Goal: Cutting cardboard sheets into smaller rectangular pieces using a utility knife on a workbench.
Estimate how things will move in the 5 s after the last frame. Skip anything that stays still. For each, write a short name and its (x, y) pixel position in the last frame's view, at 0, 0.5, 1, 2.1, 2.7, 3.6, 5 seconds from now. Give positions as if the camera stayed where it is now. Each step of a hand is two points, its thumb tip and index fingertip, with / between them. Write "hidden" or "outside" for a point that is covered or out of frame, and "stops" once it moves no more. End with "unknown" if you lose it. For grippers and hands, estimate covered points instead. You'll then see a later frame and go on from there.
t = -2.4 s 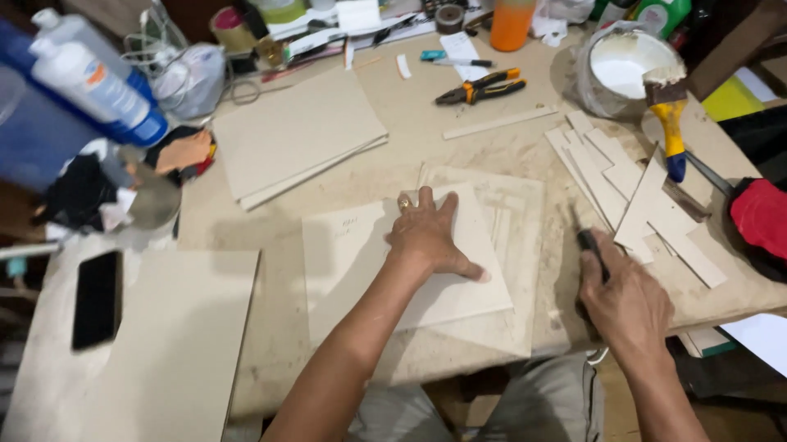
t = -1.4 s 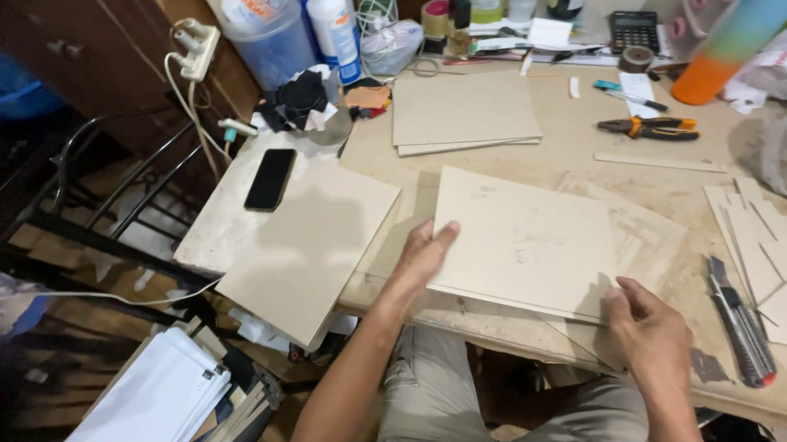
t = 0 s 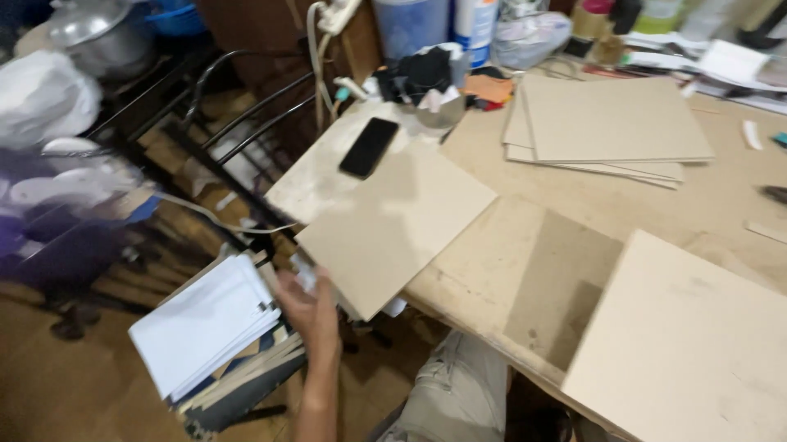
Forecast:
cardboard sheets with top sheet marked SAMPLE E4: hidden (516, 302) (533, 282) (534, 198) (534, 199) (511, 207) (462, 222)
large blank cardboard sheets: (396, 227) (400, 259) hidden hidden hidden hidden hidden
orange and black pliers: (776, 194) (776, 194) (776, 194) (776, 194) (776, 194) (776, 194) outside
left hand: (327, 274)/(282, 272) (451, 390)/(466, 374) (416, 358)/(403, 373) (473, 210)/(466, 182) (481, 216)/(471, 191) (475, 218)/(468, 203) (460, 220)/(453, 216)

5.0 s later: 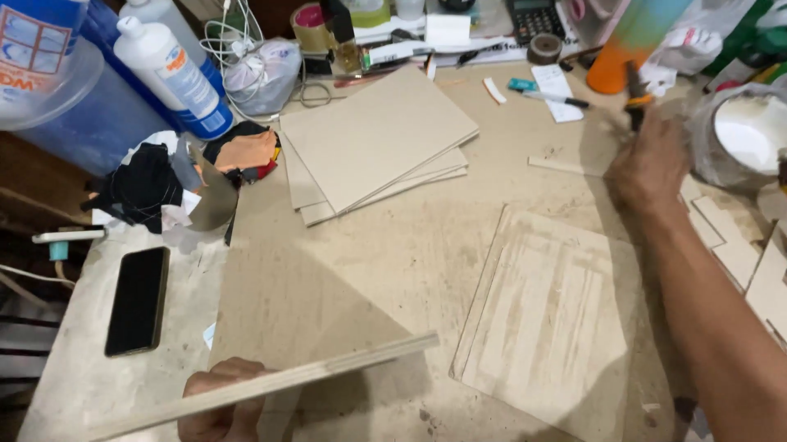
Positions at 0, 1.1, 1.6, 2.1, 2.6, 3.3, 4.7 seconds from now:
cardboard sheets with top sheet marked SAMPLE E4: (271, 383) (329, 310) (339, 292) (341, 297) (409, 328) (450, 243) (441, 289)
orange and black pliers: (636, 101) (645, 203) hidden hidden hidden hidden hidden
left hand: (266, 382)/(252, 389) (277, 373)/(261, 339) (292, 368)/(259, 332) (264, 391)/(248, 336) (329, 393)/(285, 322) outside/(361, 425) outside
right hand: (634, 138)/(649, 110) (427, 337)/(417, 334) (411, 328)/(402, 315) (406, 336)/(450, 342) (479, 317)/(493, 318) (513, 310)/(503, 275) (499, 312)/(484, 298)

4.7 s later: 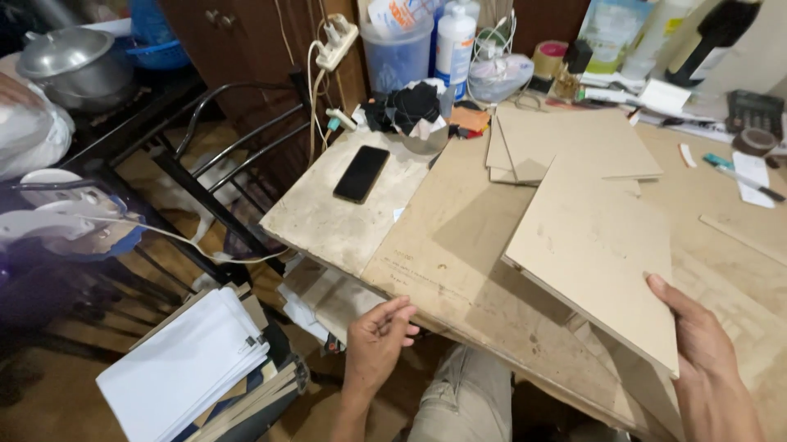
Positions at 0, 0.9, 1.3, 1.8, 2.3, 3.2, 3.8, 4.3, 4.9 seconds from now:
cardboard sheets with top sheet marked SAMPLE E4: (599, 252) (581, 275) (580, 275) (608, 277) (618, 281) (623, 263) (620, 263) (646, 253) (639, 253)
left hand: (408, 312)/(410, 297) (528, 294)/(512, 258) (515, 295)/(510, 259) (530, 374)/(521, 386) unknown
right hand: (646, 282)/(630, 275) (623, 296)/(601, 293) (625, 297)/(604, 292) (653, 331)/(645, 314) (674, 311)/(659, 304) (663, 316)/(630, 305) (664, 317)/(640, 302) (690, 331)/(669, 309) (675, 317)/(641, 295)

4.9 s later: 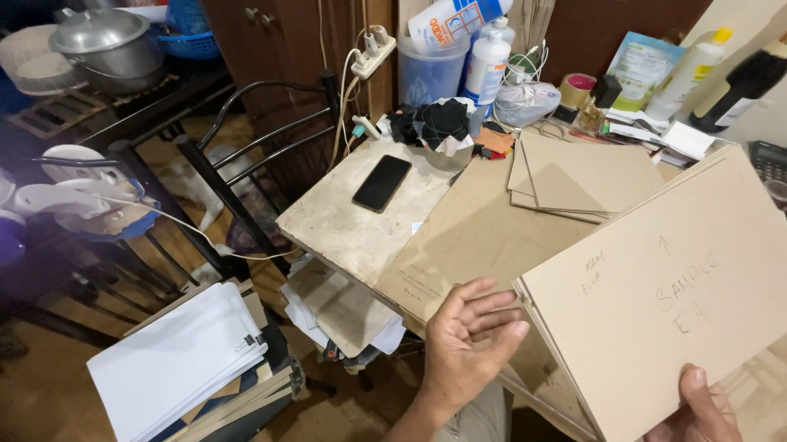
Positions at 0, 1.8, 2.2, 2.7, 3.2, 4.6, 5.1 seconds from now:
cardboard sheets with top sheet marked SAMPLE E4: (664, 295) (627, 264) (617, 274) (610, 244) (584, 188) (554, 262) (549, 243)
left hand: (526, 331)/(500, 285) (413, 308)/(414, 290) (325, 332)/(315, 319) (406, 292)/(403, 270) (493, 203)/(499, 176) (475, 252)/(476, 222) (471, 258)/(455, 213)
right hand: (699, 365)/(662, 337) (701, 307)/(693, 287) (676, 303)/(663, 321) (676, 306)/(677, 343) (634, 285)/(637, 315) (554, 326)/(556, 331) (558, 309)/(565, 327)

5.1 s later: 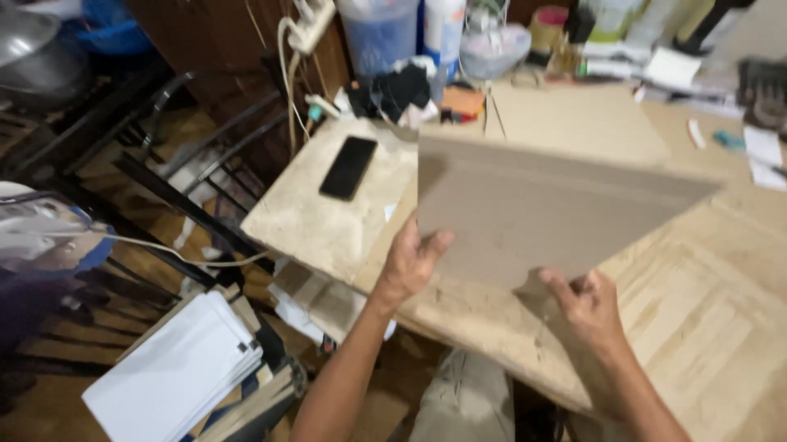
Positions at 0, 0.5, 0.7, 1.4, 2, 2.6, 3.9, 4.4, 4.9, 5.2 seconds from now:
cardboard sheets with top sheet marked SAMPLE E4: (535, 215) (532, 207) (553, 192) (563, 213) (556, 231) (621, 337) (618, 294) stops
left hand: (454, 244)/(431, 196) (451, 226)/(438, 202) (464, 211)/(456, 188) (502, 202)/(484, 166) (501, 210)/(480, 180) (638, 285)/(633, 271) (616, 199)/(614, 192) (484, 275)/(483, 258) (510, 284)/(490, 263) (515, 292)/(505, 279)
right hand: (551, 282)/(561, 299) (548, 266)/(571, 288) (568, 258)/(615, 288) (610, 251)/(607, 244) (590, 279)/(599, 281) (554, 396)/(543, 366) (619, 308)/(637, 282) (621, 303)/(639, 280) stops

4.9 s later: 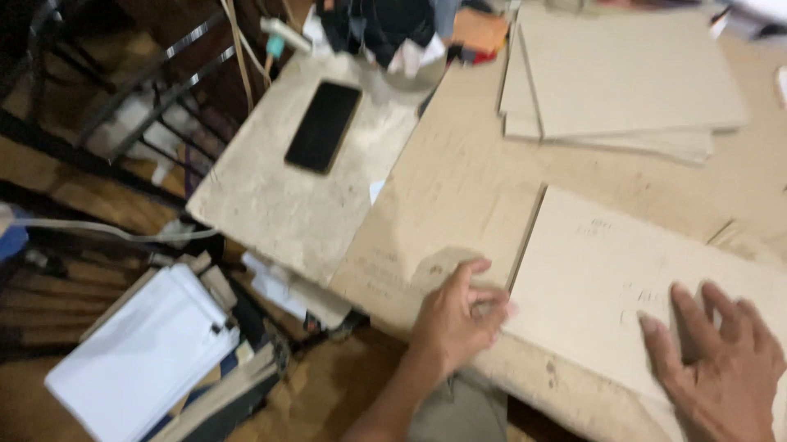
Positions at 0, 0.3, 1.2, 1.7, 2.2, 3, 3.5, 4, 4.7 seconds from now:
left hand: (515, 306)/(489, 267) (519, 311)/(507, 288) (687, 353)/(689, 274) (741, 404)/(724, 298) (731, 405)/(752, 303) (773, 420)/(763, 305) (756, 409)/(767, 304) (758, 410)/(769, 302) (767, 420)/(771, 299)
right hand: (649, 328)/(675, 292) (647, 321)/(676, 289) outside outside outside outside unknown

